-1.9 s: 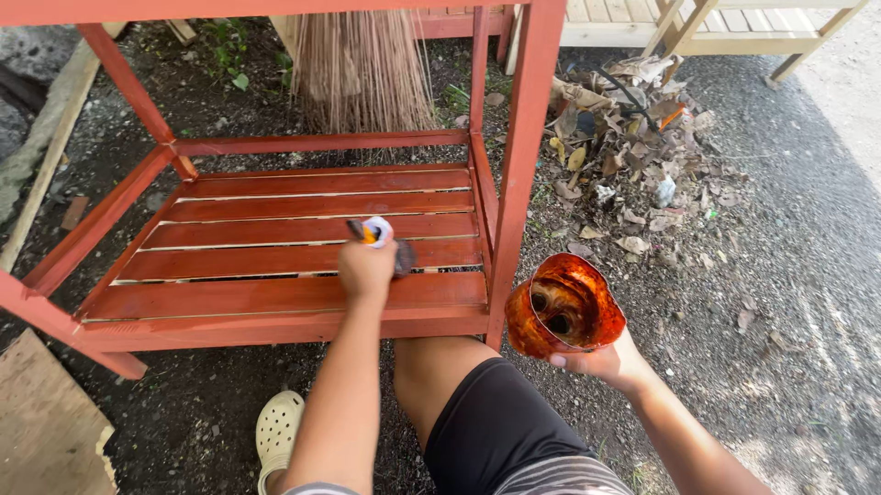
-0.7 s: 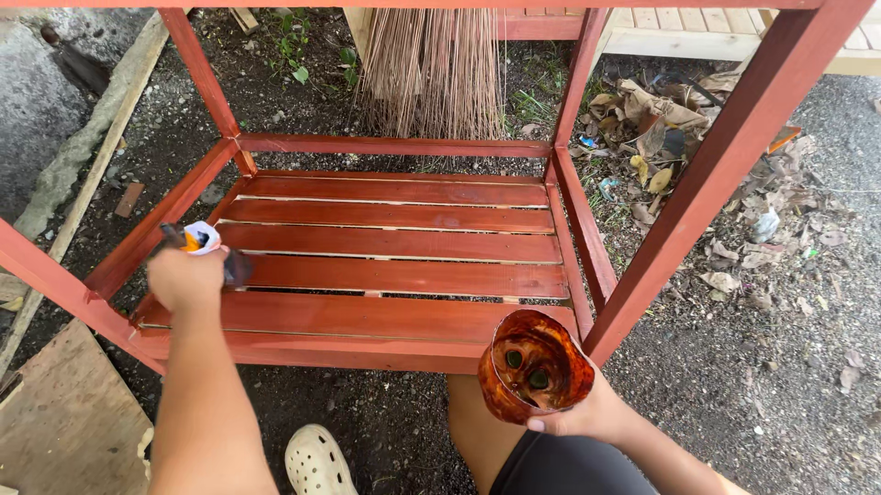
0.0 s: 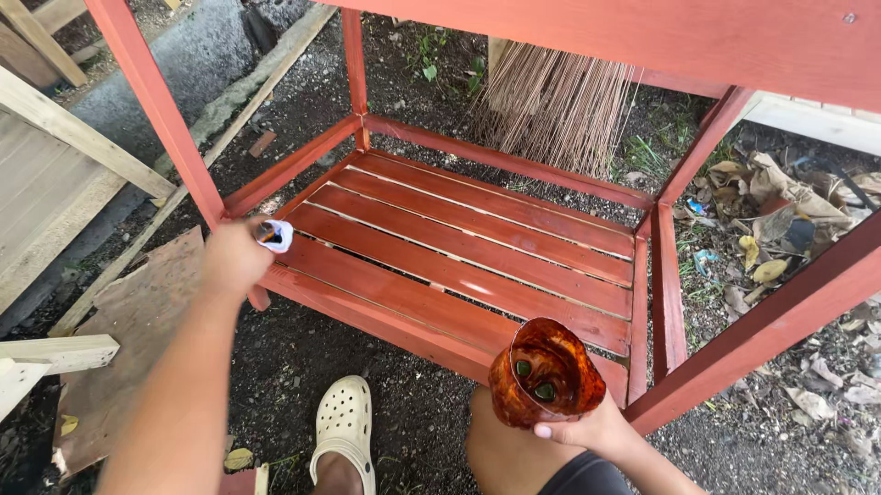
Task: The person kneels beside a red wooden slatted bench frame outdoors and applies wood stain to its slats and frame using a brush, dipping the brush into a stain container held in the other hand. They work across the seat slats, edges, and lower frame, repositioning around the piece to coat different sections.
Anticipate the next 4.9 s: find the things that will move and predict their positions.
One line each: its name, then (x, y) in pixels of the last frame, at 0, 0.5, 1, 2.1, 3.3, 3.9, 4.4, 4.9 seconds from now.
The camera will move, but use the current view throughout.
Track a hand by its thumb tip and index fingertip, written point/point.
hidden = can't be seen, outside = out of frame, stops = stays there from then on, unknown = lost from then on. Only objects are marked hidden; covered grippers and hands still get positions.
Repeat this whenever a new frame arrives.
cloth-wrapped paintbrush: (273, 237) (452, 317) (260, 225) (493, 350) (468, 380) (167, 371) (276, 332) (277, 321)
cut plastic bottle stain container: (545, 374) (559, 353) (594, 354) (482, 305) (442, 325) (368, 315) (393, 363) (351, 359)
left hand: (265, 244)/(269, 217) (466, 325)/(455, 306) (265, 227)/(255, 215) (488, 361)/(493, 339) (474, 381)/(466, 378) (159, 375)/(164, 348) (287, 337)/(287, 326) (285, 325)/(288, 316)
right hand: (541, 429)/(544, 359) (549, 399)/(559, 346) (579, 398)/(589, 355) (460, 379)/(477, 285) (452, 371)/(445, 291) (368, 366)/(369, 299) (400, 407)/(392, 346) (355, 402)/(353, 332)

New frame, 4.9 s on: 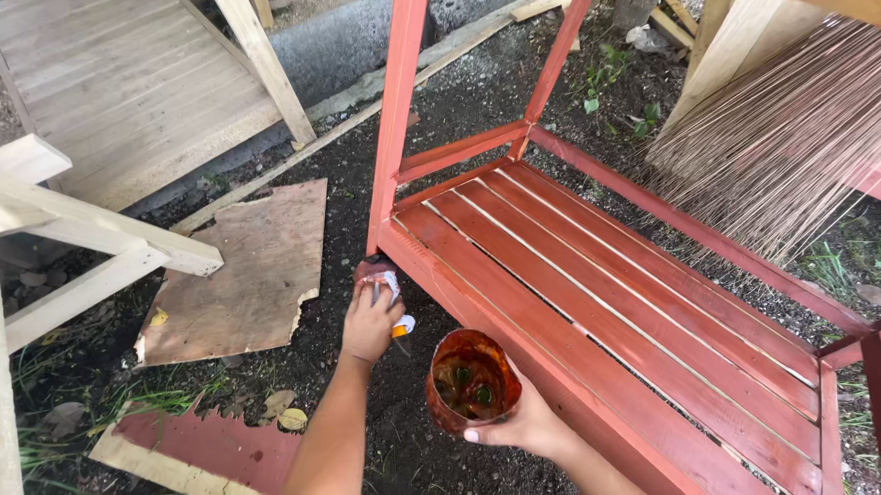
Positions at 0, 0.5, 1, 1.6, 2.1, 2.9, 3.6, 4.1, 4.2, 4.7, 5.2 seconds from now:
cloth-wrapped paintbrush: (387, 305) (401, 313) (389, 324) (377, 329) (329, 312) (328, 303) (335, 319) (332, 309) (329, 315) (341, 260) (409, 212)
cut plastic bottle stain container: (471, 381) (454, 379) (470, 383) (466, 388) (465, 383) (486, 378) (479, 374) (485, 374) (490, 381) (520, 407) (531, 409)
left hand: (394, 313)/(399, 304) (406, 323)/(412, 310) (396, 337)/(403, 325) (379, 340)/(389, 330) (338, 296)/(323, 296) (344, 285)/(326, 283) (346, 301)/(328, 299) (346, 294)/(327, 291) (342, 300)/(323, 296) (358, 261)/(346, 247) (399, 222)/(410, 202)
right hand: (470, 434)/(474, 351) (450, 430)/(460, 348) (466, 432)/(474, 351) (467, 438)/(473, 362) (464, 433)/(470, 360) (482, 429)/(491, 355) (477, 424)/(486, 349) (481, 424)/(493, 351) (486, 434)/(497, 355) (518, 463)/(522, 371) (531, 465)/(529, 379)

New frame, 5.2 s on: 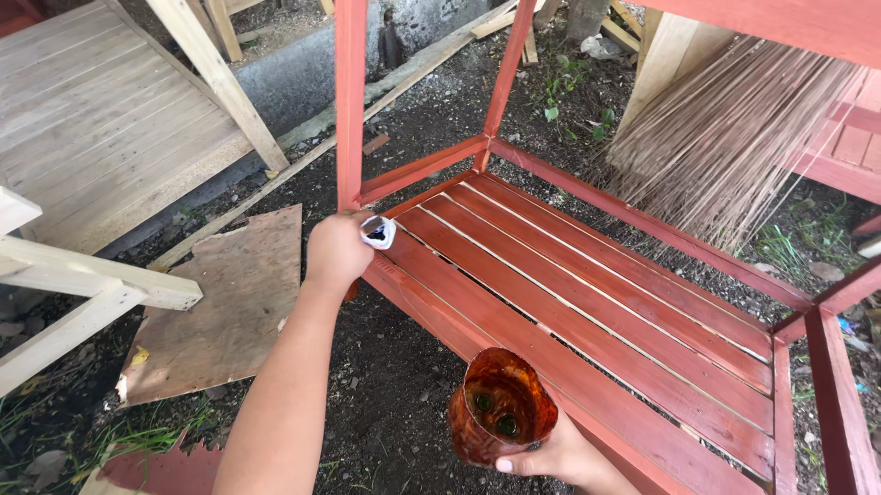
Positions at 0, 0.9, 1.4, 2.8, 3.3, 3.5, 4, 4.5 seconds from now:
cloth-wrapped paintbrush: (374, 231) (449, 283) (366, 259) (555, 407) (673, 454) (669, 450) (679, 438) (737, 488)
cut plastic bottle stain container: (501, 408) (596, 420) (633, 429) outside outside outside outside outside
left hand: (365, 242)/(375, 222) (468, 309)/(443, 297) (384, 259)/(370, 254) (581, 408)/(568, 405) (696, 470)/(679, 465) (700, 467)/(678, 461) (706, 460)/(691, 452) outside
right hand: (502, 461)/(500, 380) (595, 485)/(597, 402) outside/(635, 415) outside outside outside outside outside

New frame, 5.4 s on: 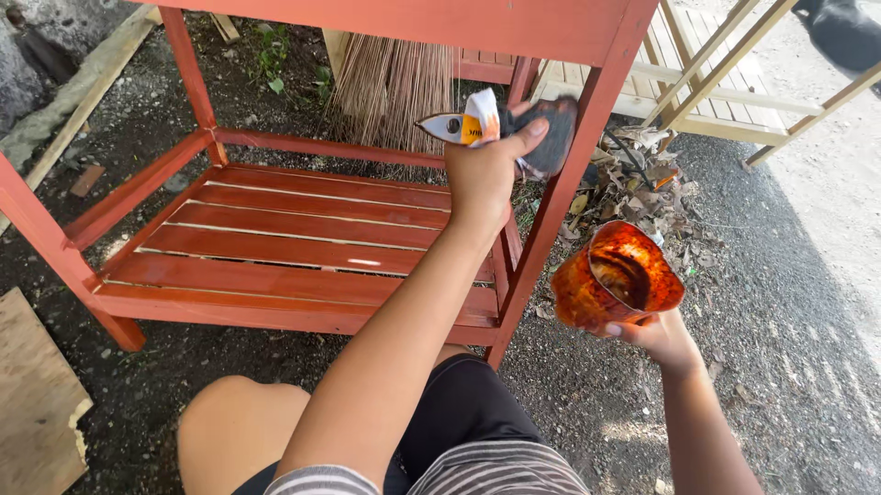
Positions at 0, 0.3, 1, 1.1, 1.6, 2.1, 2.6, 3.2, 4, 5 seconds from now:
cloth-wrapped paintbrush: (504, 132) (506, 116) (492, 125) (492, 127) (482, 213) (493, 123) (477, 259) (453, 305) (404, 299) (119, 233)
cut plastic bottle stain container: (615, 279) (646, 294) (618, 311) (630, 317) (625, 313) (628, 312) (639, 317) (599, 321) (574, 329) (506, 313)
left hand: (540, 123)/(521, 101) (538, 111)/(518, 88) (525, 121)/(504, 102) (524, 122)/(506, 97) (502, 214)/(482, 194) (506, 109)/(501, 105) (488, 245)/(471, 242) (471, 302)/(458, 301) (412, 300)/(404, 298) (146, 242)/(119, 232)
right hand: (608, 329)/(608, 261) (631, 341)/(644, 282) (583, 348)/(637, 286) (595, 359)/(646, 298) (589, 355)/(624, 299) (591, 356)/(623, 302) (601, 360)/(638, 302) (569, 363)/(600, 306) (550, 375)/(572, 317) (492, 357)/(511, 302)

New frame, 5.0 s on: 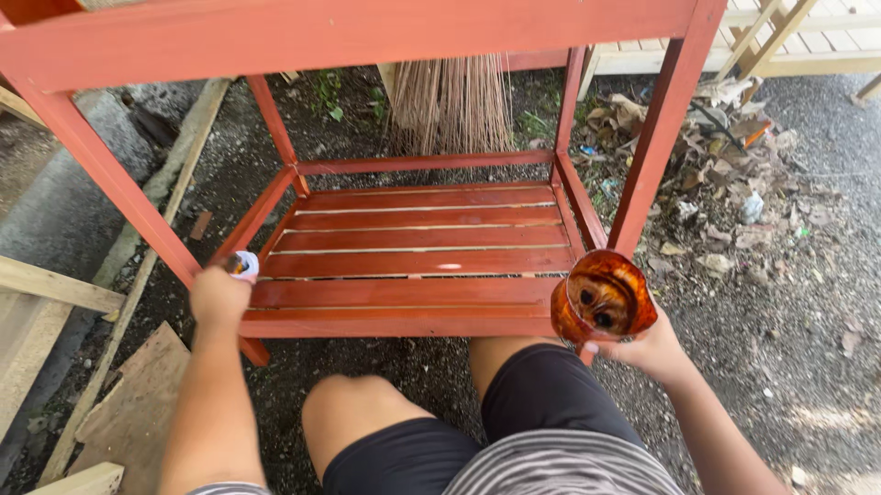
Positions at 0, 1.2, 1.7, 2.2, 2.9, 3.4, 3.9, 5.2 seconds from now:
cloth-wrapped paintbrush: (240, 267) (393, 268) (270, 274) (531, 252) (434, 235) (508, 304) (502, 359) (480, 353)
cut plastic bottle stain container: (602, 300) (678, 300) (681, 295) (708, 320) (644, 341) (622, 364) (514, 353) (441, 322)
left hand: (261, 272)/(240, 265) (406, 269)/(388, 269) (275, 281)/(267, 269) (551, 252)/(539, 255) (451, 236)/(439, 228) (524, 302)/(510, 308) (511, 378)/(505, 355) (474, 353)/(471, 342)
right hand: (593, 346)/(604, 289) (658, 353)/(674, 292) (656, 347)/(676, 284) (684, 365)/(698, 304) (680, 384)/(626, 316) (675, 400)/(612, 345) (525, 400)/(512, 312) (459, 360)/(442, 296)

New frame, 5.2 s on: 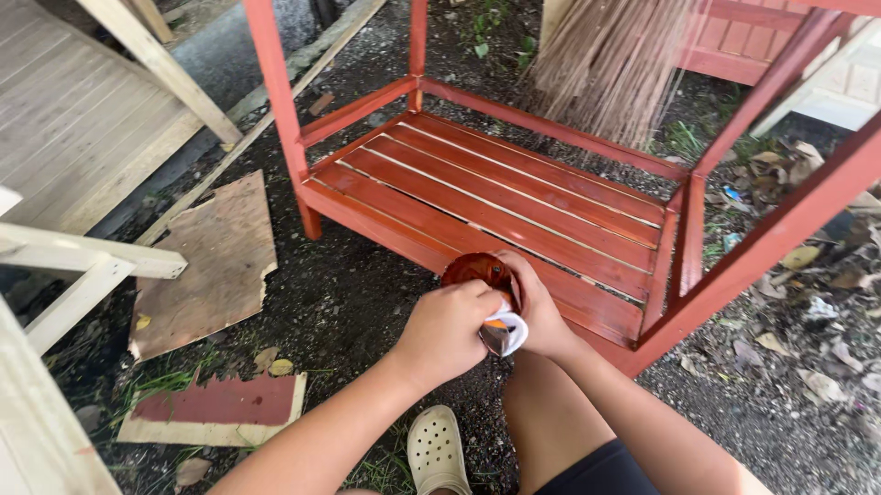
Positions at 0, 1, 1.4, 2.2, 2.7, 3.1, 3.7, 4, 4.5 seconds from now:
cloth-wrapped paintbrush: (501, 327) (324, 262) (377, 287) (363, 261) (374, 264) (324, 233) (358, 240) (318, 226) (335, 234)
cut plastic bottle stain container: (480, 282) (412, 250) (464, 251) (532, 262) (488, 308) (484, 304) (494, 307) stops
left hand: (495, 324)/(498, 312) (342, 273)/(347, 244) (375, 306)/(396, 293) (368, 272)/(358, 270) (368, 272)/(356, 270) (335, 253)/(321, 236) (372, 251)/(358, 233) (334, 230)/(333, 223) (343, 243)/(345, 238)
right hand: (480, 327)/(494, 258) (411, 292)/(424, 224) (464, 299)/(471, 224) (522, 305)/(539, 239) (481, 349)/(495, 283) (475, 343)/(492, 277) (484, 348)/(501, 282) (493, 349)/(508, 287) (491, 343)/(508, 286)

